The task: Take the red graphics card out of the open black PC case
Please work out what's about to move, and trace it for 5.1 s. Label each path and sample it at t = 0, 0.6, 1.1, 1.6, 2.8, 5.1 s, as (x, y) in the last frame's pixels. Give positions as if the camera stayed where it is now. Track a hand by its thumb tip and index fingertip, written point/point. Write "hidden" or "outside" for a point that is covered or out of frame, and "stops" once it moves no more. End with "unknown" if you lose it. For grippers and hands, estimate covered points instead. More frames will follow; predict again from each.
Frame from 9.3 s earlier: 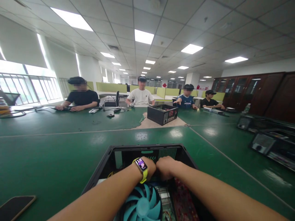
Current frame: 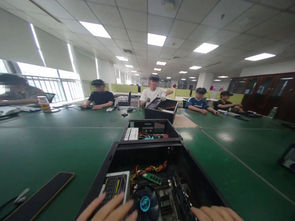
black PC case with dark fan: (152, 184) (150, 138) (153, 129) (152, 129) (152, 128) (155, 123)
left hand: outside/(139, 207) (139, 140)/(138, 133) (144, 129)/(143, 124) (144, 129)/(143, 123) (144, 129)/(144, 123) (150, 157)/(149, 155)

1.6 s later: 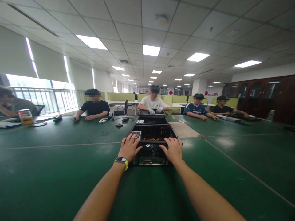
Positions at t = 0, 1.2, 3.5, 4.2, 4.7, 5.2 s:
black PC case with red card: hidden outside outside outside outside (150, 204)
red graphics card: hidden hidden outside outside (214, 211) (168, 127)
black CPU cooler fan: hidden hidden outside (158, 210) (153, 214) (147, 218)
left hand: (141, 146)/(140, 139) (141, 146)/(141, 139) (149, 195)/(148, 189) (159, 193)/(163, 191) unknown
right hand: (162, 145)/(165, 139) (161, 144)/(164, 138) (179, 189)/(178, 181) (191, 183)/(189, 184) (196, 174)/(202, 173) outside/(178, 213)

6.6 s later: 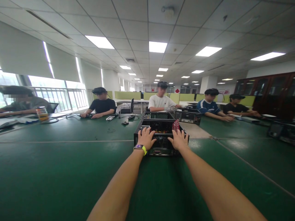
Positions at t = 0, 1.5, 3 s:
black PC case with red card: (161, 138) (161, 139) (236, 159)
left hand: (155, 140)/(155, 132) (155, 139)/(155, 131) (223, 163)/(210, 157)

